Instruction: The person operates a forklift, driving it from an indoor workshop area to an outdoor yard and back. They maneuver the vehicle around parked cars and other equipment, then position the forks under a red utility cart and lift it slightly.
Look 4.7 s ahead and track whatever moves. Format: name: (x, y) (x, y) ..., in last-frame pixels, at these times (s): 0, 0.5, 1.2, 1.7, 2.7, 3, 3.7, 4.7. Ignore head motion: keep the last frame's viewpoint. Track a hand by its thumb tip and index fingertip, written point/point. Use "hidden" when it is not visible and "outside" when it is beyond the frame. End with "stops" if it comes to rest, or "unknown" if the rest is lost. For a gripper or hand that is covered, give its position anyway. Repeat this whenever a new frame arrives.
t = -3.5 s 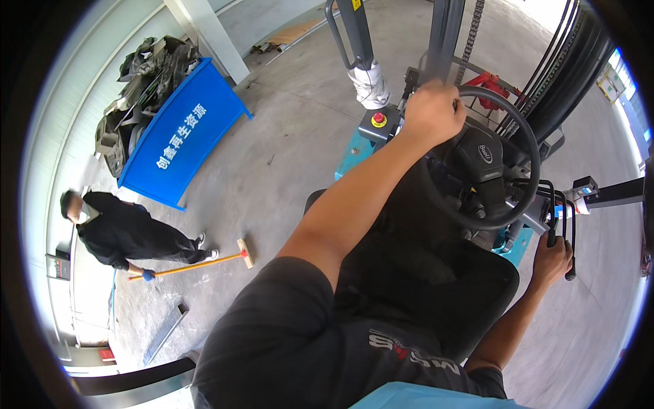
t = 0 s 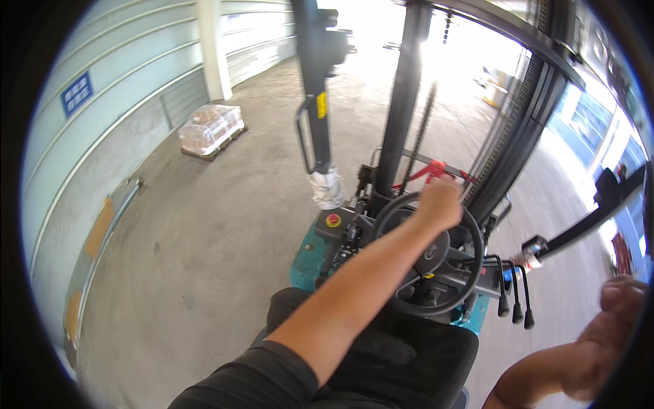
black steering wheel: (427, 254) (418, 254) (450, 244) (445, 244) (478, 206) (461, 157) (444, 158) (448, 159)
teal and black forklift: (414, 256) (414, 247) (473, 251) (465, 252) (503, 226) (482, 169) (445, 156) (453, 158)
left hand: (454, 202)/(453, 194) (434, 303)/(426, 304) (438, 280)/(432, 282) (433, 278)/(428, 279) (469, 227)/(466, 229) (454, 177)/(453, 179) (463, 189)/(461, 187) (468, 188)/(465, 187)
right hand: (604, 351)/(619, 313) (493, 294)/(501, 291) (501, 284)/(506, 283) (500, 283)/(503, 282) (516, 238)/(519, 239) (500, 198)/(503, 202) (494, 201)/(499, 204) (491, 210)/(499, 207)

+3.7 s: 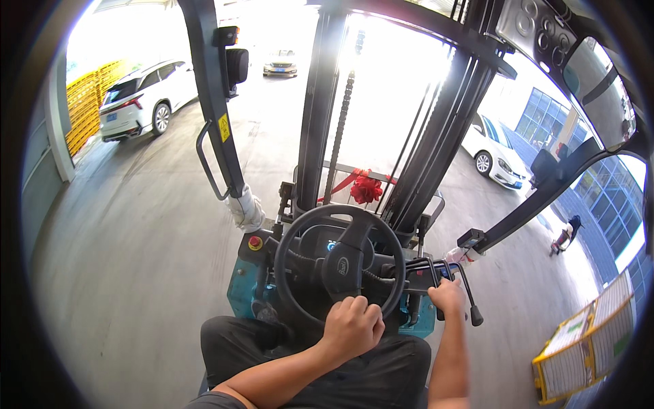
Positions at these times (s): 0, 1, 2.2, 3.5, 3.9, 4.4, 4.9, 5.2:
black steering wheel: (340, 266) (345, 272) (340, 274) (361, 267) (370, 269) (360, 270) (363, 282) (361, 283)
teal and black forklift: (342, 261) (355, 267) (346, 259) (385, 268) (400, 273) (383, 270) (392, 291) (389, 291)
left hand: (376, 319)/(370, 321) (384, 318)/(379, 321) (399, 313)/(391, 315) (368, 320)/(364, 321) (358, 314)/(358, 314) (357, 320)/(355, 318) (361, 326)/(358, 326) (359, 328)/(356, 328)
right hand: (434, 290)/(442, 287) (429, 303)/(442, 295) (430, 288)/(445, 279) (443, 283)/(449, 277) (469, 275)/(464, 281) (467, 272)/(463, 281) (471, 269)/(466, 282) (472, 269)/(467, 279)

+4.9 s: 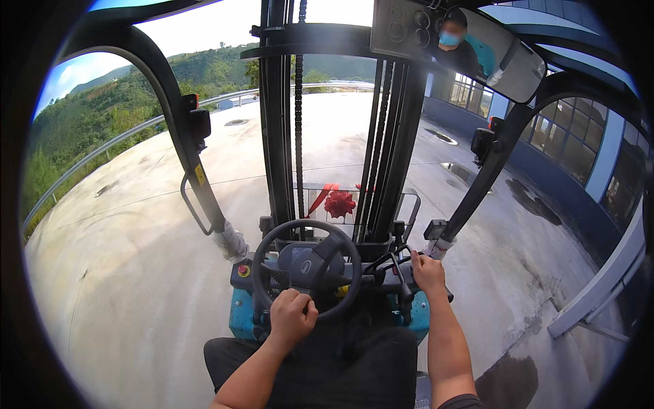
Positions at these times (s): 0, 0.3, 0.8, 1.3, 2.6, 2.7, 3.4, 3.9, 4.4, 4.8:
black steering wheel: (306, 270) (304, 270) (321, 253) (327, 258) (315, 259) (315, 260) (318, 268) (309, 267) (306, 263) (306, 258)
teal and black forklift: (330, 274) (328, 274) (356, 247) (366, 260) (345, 259) (344, 259) (352, 270) (332, 267) (321, 263) (323, 258)
left hand: (311, 304)/(309, 305) (310, 306)/(308, 306) (314, 290)/(312, 288) (319, 292)/(319, 291) (294, 292)/(294, 289) (283, 281)/(284, 279) (298, 220)/(296, 221) (275, 236)/(275, 236) (270, 244)/(270, 244) (286, 283)/(284, 281)
right hand: (414, 252)/(417, 265) (414, 251)/(416, 262) (398, 261)/(408, 262) (403, 274)/(409, 281) (395, 280)/(406, 271) (394, 279)/(406, 271) (394, 281)/(409, 273) (392, 284)/(403, 273) (391, 279)/(400, 273) (389, 276)/(401, 270)

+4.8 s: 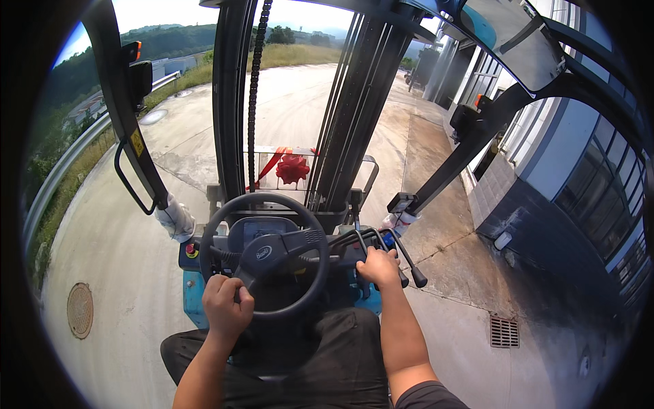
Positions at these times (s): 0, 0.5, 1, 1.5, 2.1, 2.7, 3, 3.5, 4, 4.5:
black steering wheel: (265, 255) (279, 259) (267, 184) (262, 146) (278, 135) (281, 132) (277, 133) (260, 141) (258, 146) (261, 147)
teal and black forklift: (286, 254) (321, 257) (313, 189) (301, 155) (315, 147) (317, 145) (314, 145) (290, 144) (283, 145) (288, 146)
left hand: (242, 291)/(239, 288) (256, 302)/(255, 301) (223, 188)/(224, 186) (260, 110)/(259, 107) (308, 135)/(313, 135) (290, 158)/(294, 156) (298, 154)/(301, 152) (297, 126)/(297, 124) (258, 110)/(259, 109) (253, 112)/(254, 111)
right hand: (361, 264)/(372, 256) (368, 265)/(377, 257) (346, 206)/(355, 206) (331, 164)/(337, 165) (334, 164)/(339, 165) (336, 164)/(340, 164) (335, 164)/(338, 165) (330, 166)/(332, 167) (329, 167)/(332, 166) (325, 175)/(334, 165)

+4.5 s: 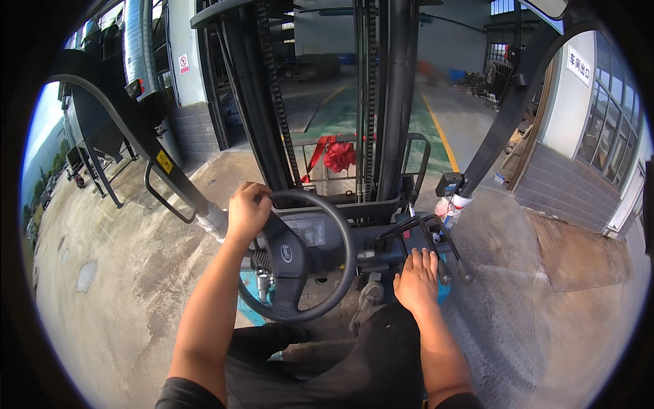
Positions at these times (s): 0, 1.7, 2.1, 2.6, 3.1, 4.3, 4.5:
black steering wheel: (292, 256) (339, 132) (353, 120) (353, 120) (355, 117) (360, 110) (362, 102)
teal and black forklift: (337, 245) (331, 138) (347, 125) (356, 119) (361, 117) (355, 112) (357, 105)
left hand: (267, 197)/(269, 192) (342, 145)/(339, 143) (372, 124)/(371, 122) (376, 109)/(374, 110) (379, 110)/(377, 110) (352, 99)/(349, 101) (354, 98)/(351, 98)
right hand: (399, 276)/(413, 255) (402, 156)/(405, 155) (393, 135)/(395, 135) (392, 129)/(395, 129) (394, 127)/(397, 123) (399, 120)/(402, 118) (400, 114)/(402, 112)

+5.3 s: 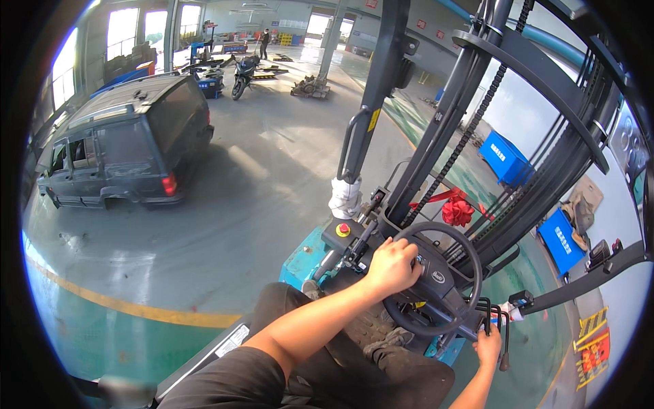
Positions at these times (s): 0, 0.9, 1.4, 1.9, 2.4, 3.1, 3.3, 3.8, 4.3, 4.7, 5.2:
black steering wheel: (429, 278) (491, 218) (509, 189) (499, 155) (494, 139) (488, 130) (488, 133) (492, 131) (487, 127) (484, 125) (482, 123)
teal and black forklift: (409, 278) (488, 220) (512, 193) (500, 157) (493, 138) (486, 129) (484, 130) (484, 129) (481, 126) (479, 124) (477, 122)
left hand: (413, 261)/(410, 259) (524, 216)/(528, 211) (523, 218)/(525, 218) (497, 166)/(497, 163) (488, 139)/(488, 137) (499, 140)/(498, 138) (502, 129)/(501, 128) (500, 121)/(498, 121) (494, 119)/(493, 118) (490, 117)/(489, 116) (487, 114)/(486, 113)
right hand: (481, 331)/(487, 324) (524, 258)/(524, 253) (531, 233)/(529, 230) (519, 192)/(517, 190) (514, 171)/(512, 170) (509, 161)/(508, 160) (511, 159)/(509, 159) (510, 148)/(510, 148) (506, 146)/(505, 146) (503, 141)/(502, 142) (500, 136)/(499, 137)

